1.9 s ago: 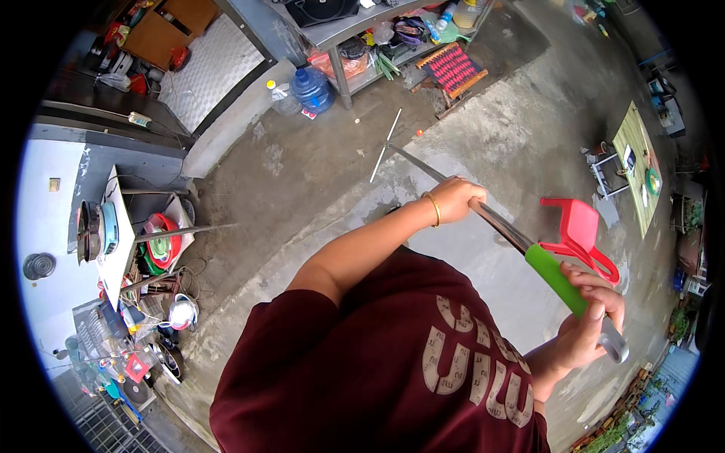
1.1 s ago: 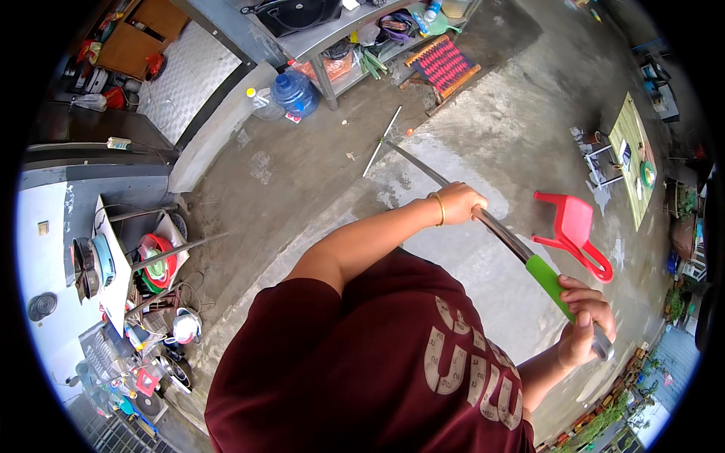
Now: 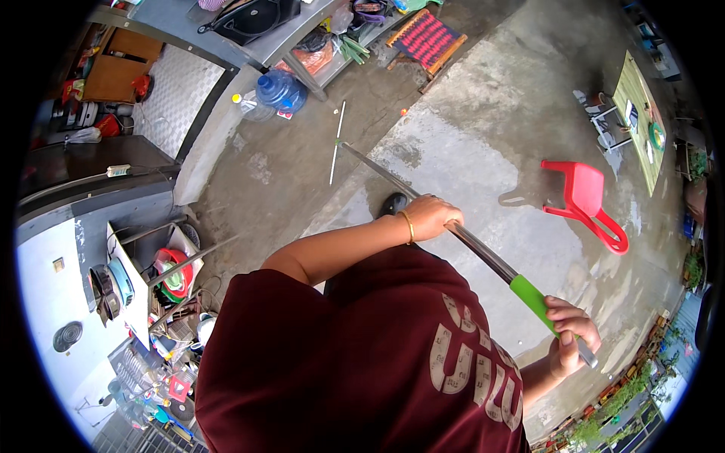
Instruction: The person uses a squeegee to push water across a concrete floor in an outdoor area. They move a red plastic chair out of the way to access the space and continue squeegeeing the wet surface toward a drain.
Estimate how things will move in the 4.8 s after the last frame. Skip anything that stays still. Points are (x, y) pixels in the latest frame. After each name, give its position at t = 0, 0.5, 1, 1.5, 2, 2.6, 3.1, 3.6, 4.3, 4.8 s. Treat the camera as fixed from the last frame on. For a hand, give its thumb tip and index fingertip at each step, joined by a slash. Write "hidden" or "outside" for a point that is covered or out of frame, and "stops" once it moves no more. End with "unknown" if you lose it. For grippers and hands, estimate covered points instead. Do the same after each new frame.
long squeegee with green grip: (455, 228) (502, 236) (492, 298) (500, 288) (584, 275) (462, 330) (542, 275) (637, 210) (561, 179) (629, 161)
left hand: (450, 223)/(454, 220) (489, 231)/(494, 223) (465, 279)/(473, 268) (467, 270)/(472, 264) (568, 246)/(571, 245) (436, 316)/(434, 312) (508, 266)/(505, 262) (614, 190)/(613, 189) (518, 183)/(516, 185) (605, 164)/(603, 163)
right hand: (565, 332)/(559, 327) (584, 345)/(580, 338) (575, 353)/(574, 348) (590, 304)/(594, 293) (642, 361)/(651, 350) (545, 332)/(544, 327) (619, 272)/(619, 270) (692, 267)/(692, 264) (646, 187)/(647, 184) (700, 204)/(699, 205)

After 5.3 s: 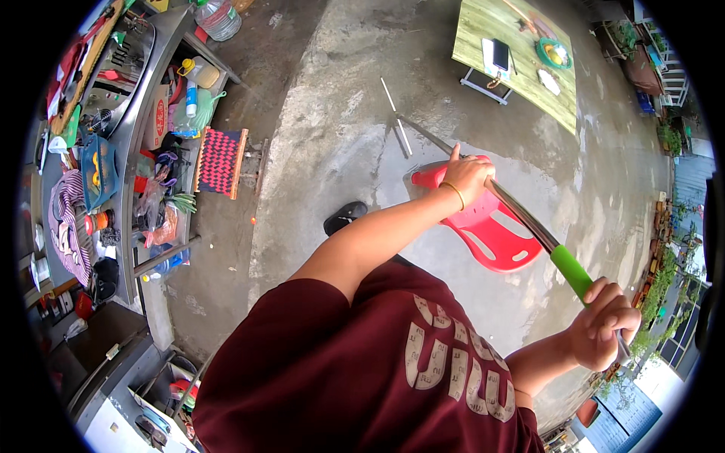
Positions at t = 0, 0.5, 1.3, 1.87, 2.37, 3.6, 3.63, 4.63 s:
long squeegee with green grip: (496, 190) (479, 242) (471, 376) (438, 400) (456, 405) (437, 428) (431, 425) (479, 347)
red plastic chair: (481, 213) (481, 213) (484, 214) (476, 195) (361, 161) hidden hidden (316, 199)
left hand: (482, 178)/(482, 180) (462, 242)/(466, 240) (466, 259)/(473, 237) (462, 202)/(467, 198) (310, 145)/(315, 144) (456, 427)/(456, 419) (451, 422)/(451, 415) (481, 417)/(490, 407)
right hand: (604, 325)/(605, 322) (582, 380)/(585, 379) outside outside outside (436, 401)/(456, 400) (425, 400)/(446, 399) (478, 309)/(461, 309)

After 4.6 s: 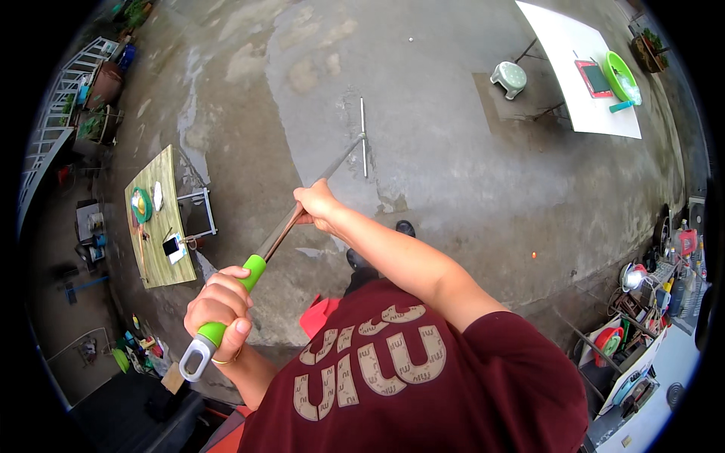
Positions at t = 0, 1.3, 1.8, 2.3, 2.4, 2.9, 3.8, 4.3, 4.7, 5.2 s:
long squeegee with green grip: (292, 220) (280, 240) (358, 259) (238, 320) (223, 332) (211, 314) (190, 252) (173, 289) (142, 212) (157, 191)
left hand: (250, 320)/(235, 320) (280, 301)/(271, 302) (325, 311)/(318, 311) (223, 369)/(215, 368) (215, 383)/(208, 381) (214, 365)/(207, 365) (177, 289)/(171, 287) (162, 309)/(154, 308) (158, 194)/(155, 198) (194, 182)/(190, 184)
right hand: (300, 191)/(331, 180) (281, 224)/(307, 199) (374, 230)/(379, 234) (258, 295)/(264, 301) (237, 313)/(246, 319) (221, 295)/(229, 298) (205, 240)/(213, 241) (186, 290)/(197, 291) (130, 192)/(110, 201) (97, 143)/(95, 151)

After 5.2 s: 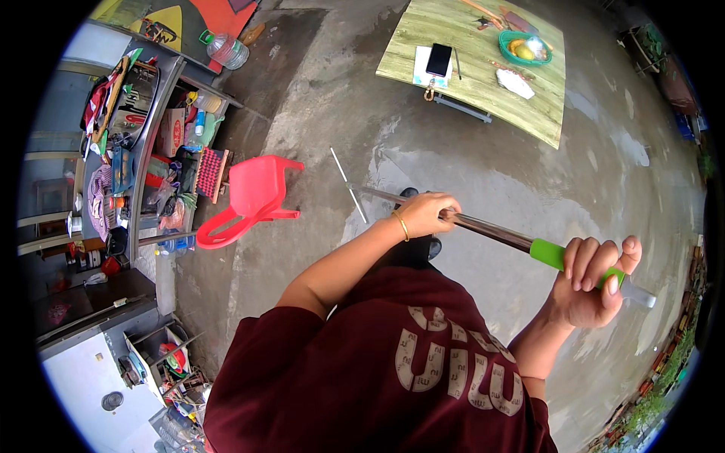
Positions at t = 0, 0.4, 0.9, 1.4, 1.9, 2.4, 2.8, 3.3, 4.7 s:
long squeegee with green grip: (459, 220) (401, 171) (448, 47) (370, 100) (459, 88) (363, 149) (405, 120) (449, 175) (447, 361)
left hand: (449, 225)/(454, 213) (403, 193)/(400, 190) (453, 75)/(453, 71) (364, 125)/(365, 118) (451, 109)/(454, 106) (352, 154)/(345, 146) (407, 124)/(399, 118) (445, 174)/(444, 172) (455, 371)/(460, 384)
right hand: (613, 278)/(623, 235) (487, 93)/(493, 107) outside (448, 71)/(446, 74) (553, 99)/(550, 100) (428, 168)/(426, 153) (461, 175)/(459, 154) (561, 242)/(560, 226) (439, 359)/(439, 358)

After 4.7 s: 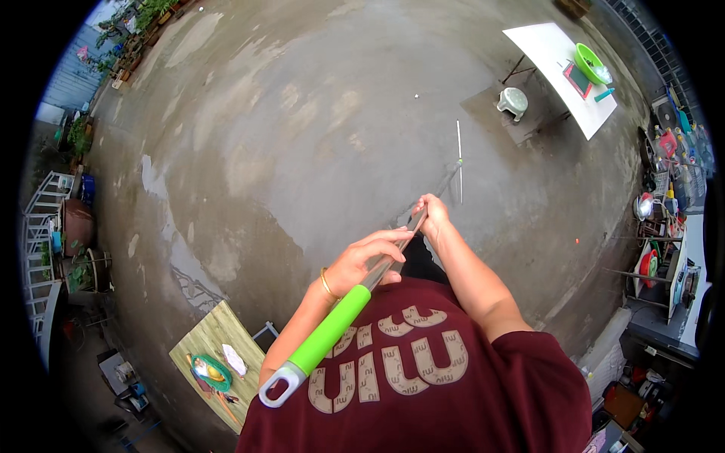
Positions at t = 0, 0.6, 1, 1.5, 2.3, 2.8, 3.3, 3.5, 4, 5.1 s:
long squeegee with green grip: (410, 229) (469, 160) (379, 98) (399, 52) (410, 26) (435, 16) (424, 8) (371, 2) outside outside
left hand: (400, 280)/(402, 261) (459, 162)/(459, 158) (343, 78)/(342, 80) (378, 35)/(371, 38) outside (443, 3)/(439, 1) outside outside outside outside
right hand: (420, 196)/(419, 198) (469, 160)/(466, 165) (380, 106)/(380, 120) (396, 66)/(395, 77) (389, 41)/(393, 52) (428, 28)/(431, 35) (423, 24)/(425, 28) (368, 16)/(375, 32) outside/(329, 10) outside

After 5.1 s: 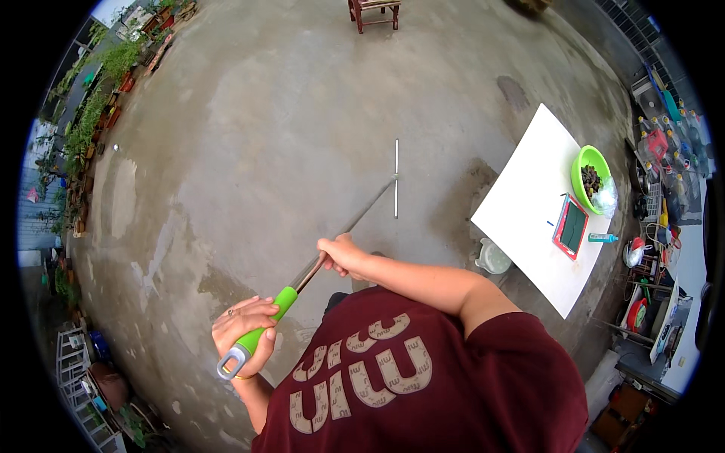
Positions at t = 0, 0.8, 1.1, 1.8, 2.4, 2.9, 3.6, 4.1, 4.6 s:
long squeegee with green grip: (317, 265) (313, 125) (396, 98) (517, 57) (502, 76) (440, 76) (382, 107) (362, 97) (338, 165)
left hand: (277, 325)/(272, 320) (297, 167)/(300, 149) (394, 111)/(403, 97) (519, 90)/(523, 89) (489, 95)/(495, 101) (421, 98)/(420, 104) (371, 124)/(372, 132) (363, 119)/(361, 131) (344, 180)/(344, 185)
right hand: (321, 245)/(325, 258) (317, 122)/(325, 126) (398, 96)/(401, 100) (522, 68)/(534, 65) (495, 52)/(494, 55) (417, 24)/(411, 37) (329, 71)/(331, 76) (288, 65)/(283, 74) (241, 153)/(247, 164)

